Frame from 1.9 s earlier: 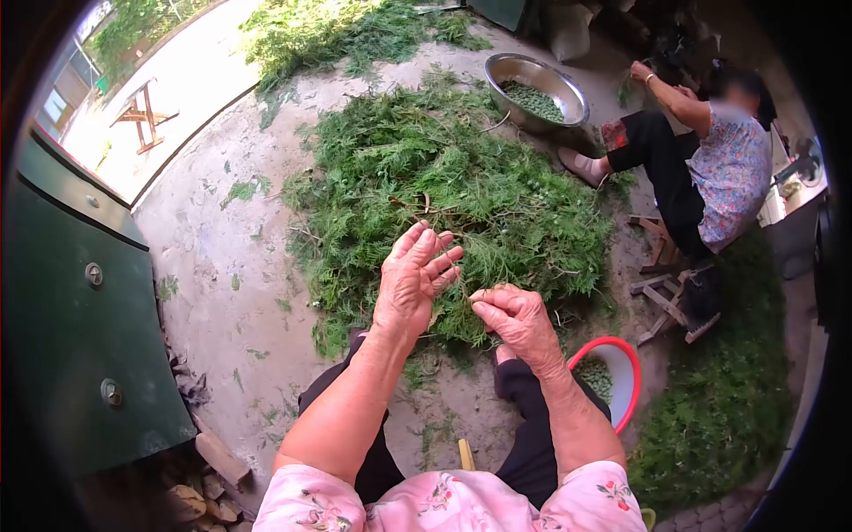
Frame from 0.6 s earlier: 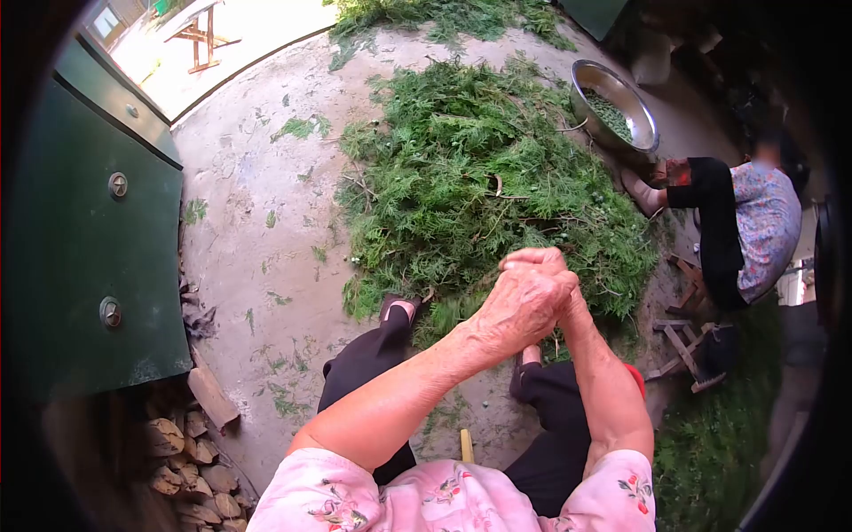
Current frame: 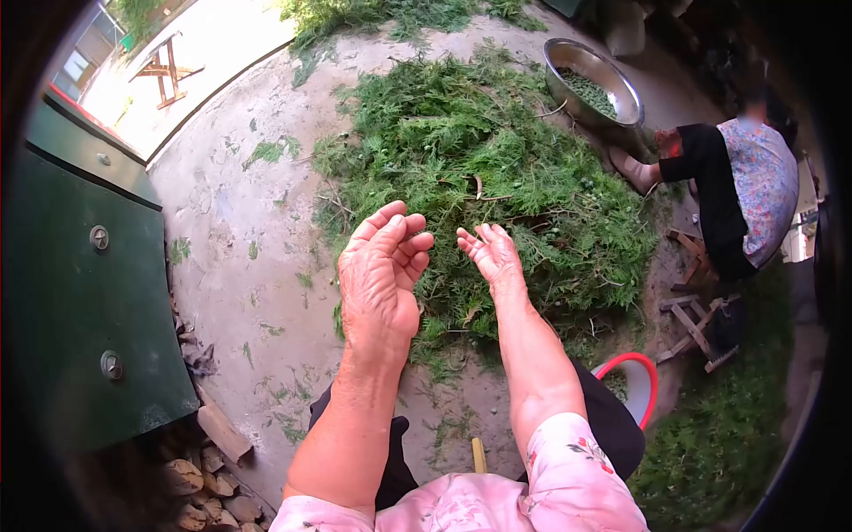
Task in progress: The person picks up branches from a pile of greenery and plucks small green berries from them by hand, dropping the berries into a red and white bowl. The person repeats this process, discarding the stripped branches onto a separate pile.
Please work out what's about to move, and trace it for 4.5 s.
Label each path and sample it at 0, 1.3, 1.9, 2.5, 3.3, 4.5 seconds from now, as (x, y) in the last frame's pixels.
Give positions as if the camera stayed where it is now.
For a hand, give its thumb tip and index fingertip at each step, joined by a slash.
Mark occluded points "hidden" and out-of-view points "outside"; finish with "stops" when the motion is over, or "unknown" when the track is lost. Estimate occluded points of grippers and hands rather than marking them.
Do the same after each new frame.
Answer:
large feathery cypress branch: hidden (458, 257) (645, 234) (521, 276) (507, 277) (588, 231)
left hand: (396, 218)/(394, 207) (364, 211)/(363, 201) (454, 228)/(454, 218) (437, 199)/(461, 175) (404, 202)/(418, 162) (343, 199)/(353, 192)
right hand: (485, 224)/(485, 223) (500, 277)/(508, 278) (650, 293)/(625, 316) (592, 340)/(576, 369) (589, 318)/(580, 343) (635, 293)/(610, 317)

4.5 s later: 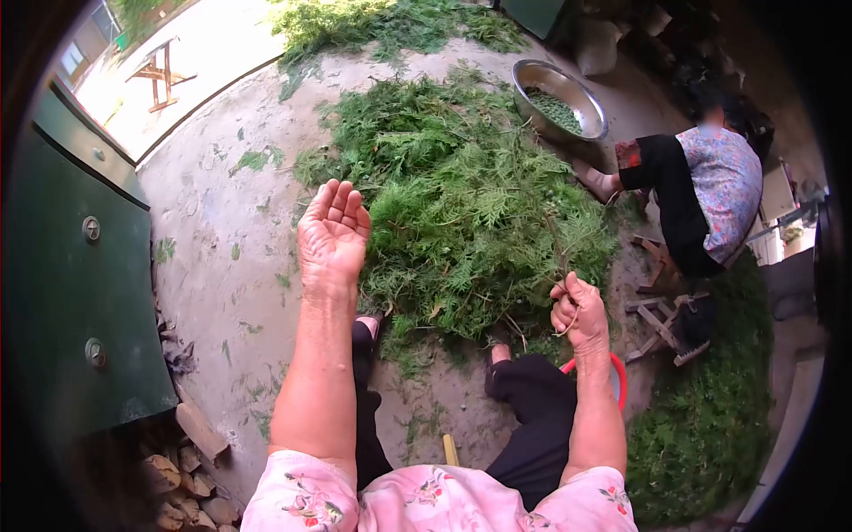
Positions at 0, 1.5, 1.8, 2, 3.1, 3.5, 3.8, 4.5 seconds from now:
short cypress sprig with berry cluster: hidden hidden hidden hidden (432, 240) (483, 244) (503, 252) (518, 253)
left hand: (326, 189)/(334, 184) (274, 197)/(280, 193) (282, 197)/(286, 193) (290, 195)/(294, 190) (432, 210)/(434, 210) (487, 234)/(484, 236) (505, 247)/(502, 248) (518, 258)/(517, 260)
right hand: (578, 271)/(558, 295) (455, 276)/(453, 270) (389, 243)/(389, 212) (393, 247)/(390, 232) (460, 315)/(465, 294) (531, 250)/(520, 243) (531, 259)/(521, 256) (540, 256)/(530, 252)

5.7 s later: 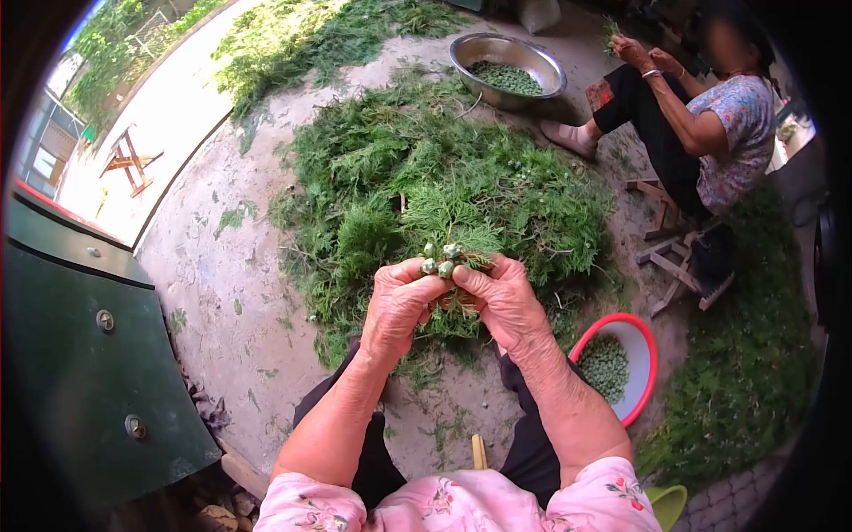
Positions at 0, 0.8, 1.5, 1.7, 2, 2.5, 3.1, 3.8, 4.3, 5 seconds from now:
short cypress sprig with berry cluster: (443, 270) (440, 269) (435, 279) (433, 276) (432, 266) (448, 283) (459, 280) (464, 300) (466, 279) (466, 280)
handful of green berries: hidden hidden hidden hidden (496, 266) (508, 264) (523, 262) (519, 272) (517, 279) (508, 288)
left hand: (446, 278)/(449, 276) (445, 269)/(447, 272) (440, 267)/(441, 266) (439, 266)/(442, 262) (433, 261)/(435, 261) (457, 277)/(457, 285) (462, 281)/(462, 284) (477, 304)/(456, 305) (468, 284)/(464, 278) (472, 290)/(467, 285)
right hand: (463, 266)/(457, 255) (472, 258)/(467, 255) (458, 279)/(455, 269) (465, 274)/(461, 264) (499, 254)/(491, 246) (464, 270)/(465, 253) (544, 229)/(518, 243) (474, 266)/(467, 278) (516, 244)/(501, 254) (501, 254)/(491, 264)

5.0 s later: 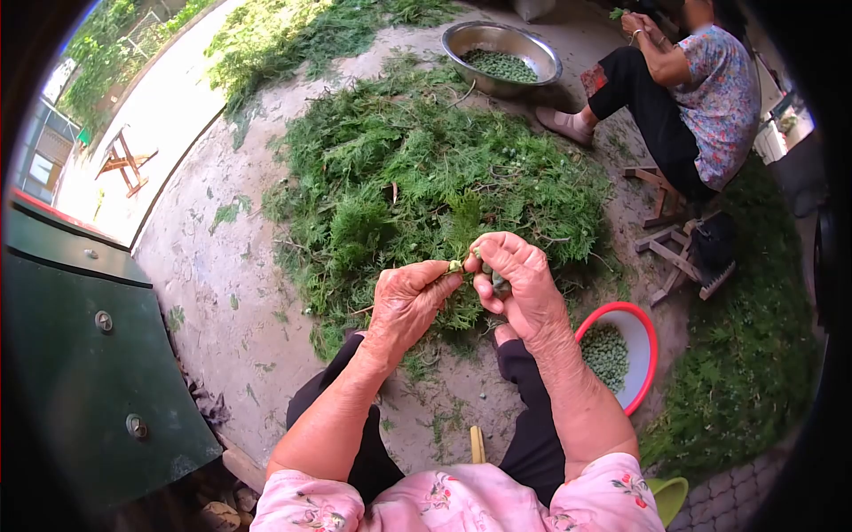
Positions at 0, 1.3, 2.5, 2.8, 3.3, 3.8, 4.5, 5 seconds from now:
short cypress sprig with berry cluster: (454, 270) (407, 278) hidden hidden hidden hidden hidden hidden
thin leafy cypress branch: hidden hidden hidden hidden hidden (352, 310) (352, 315) (259, 246)
left hand: (460, 280)/(455, 275) (393, 243)/(397, 237) (352, 279)/(358, 267) (454, 354)/(462, 339) (448, 340)/(456, 329) (415, 320)/(425, 309) (395, 313)/(406, 301) (371, 309)/(383, 299)
right hand: (489, 242)/(479, 253) (632, 358)/(635, 356) (435, 330)/(436, 328) (429, 308)/(423, 293) (396, 301)/(398, 296) (375, 321)/(373, 305) (367, 342)/(366, 335) (286, 268)/(288, 235)

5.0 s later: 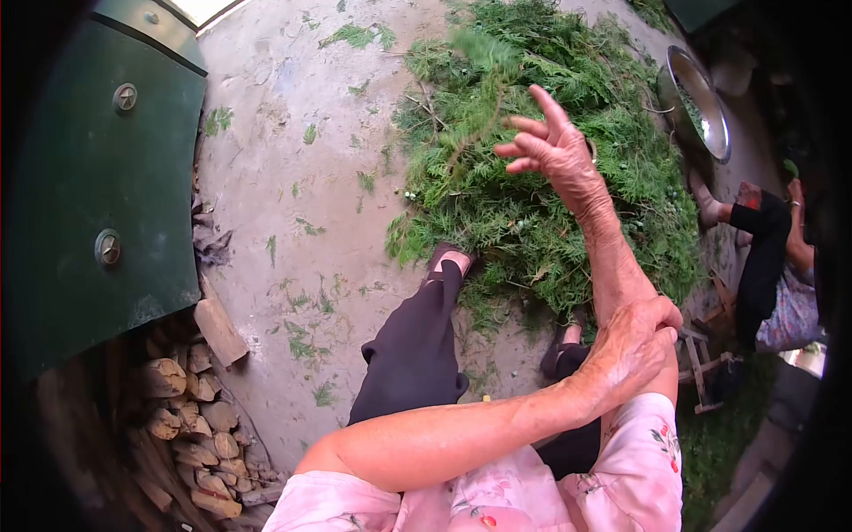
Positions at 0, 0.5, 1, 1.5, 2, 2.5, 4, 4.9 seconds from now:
bright green cypress sprig with berries: (409, 235) (409, 235) (406, 230) (476, 206) (733, 287) (726, 366) (701, 345) (682, 335)
left hand: (672, 332)/(674, 324) (656, 335)/(661, 323) (659, 354)/(667, 341) (618, 265)/(628, 241) (630, 260)/(647, 208) (715, 341)/(715, 321) (710, 327)/(705, 324) (712, 268)/(699, 289)
right hand: (514, 166)/(519, 123) (433, 253)/(424, 242) (422, 256)/(423, 245) (514, 234)/(510, 204) (786, 385)/(781, 354) (778, 359)/(782, 338) (727, 324)/(722, 318) (736, 334)/(719, 341)

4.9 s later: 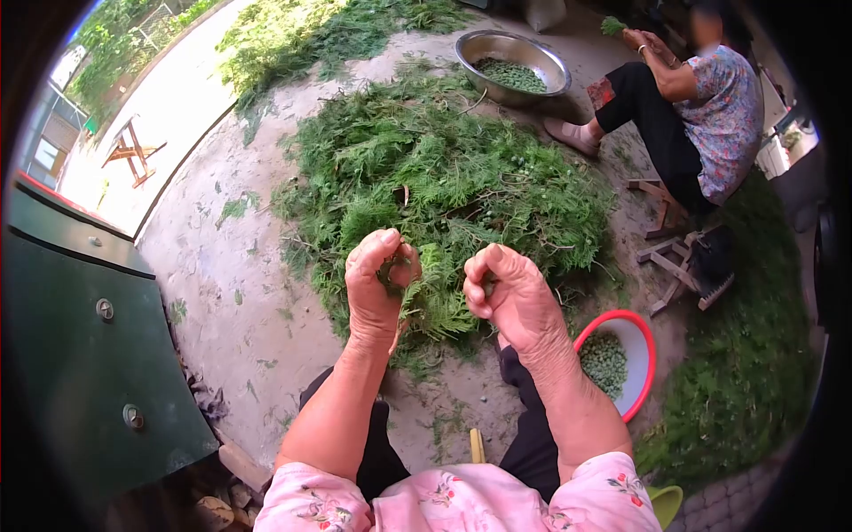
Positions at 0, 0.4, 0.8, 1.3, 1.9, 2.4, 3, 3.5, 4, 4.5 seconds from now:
bright green cypress sprig with berries: (426, 295) (420, 293) (428, 249) (431, 232) (469, 236) (468, 239) (471, 240) (455, 238) (479, 245) (481, 240)
left hand: (390, 232)/(401, 253) (380, 244)/(391, 267) (399, 240)/(405, 234) (429, 250)/(425, 227) (460, 278)/(447, 236) (463, 272)/(455, 241) (463, 273)/(458, 264) (454, 270)/(457, 265) (460, 284)/(467, 280) (471, 283)/(479, 277)
right hand: (490, 248)/(479, 270) (415, 308)/(421, 332) (421, 304)/(430, 318) (459, 267)/(458, 262) (471, 250)/(471, 251) (488, 253)/(477, 254) (482, 258)/(474, 252) (479, 257)/(469, 255) (489, 246)/(482, 249) (511, 242)/(497, 250)

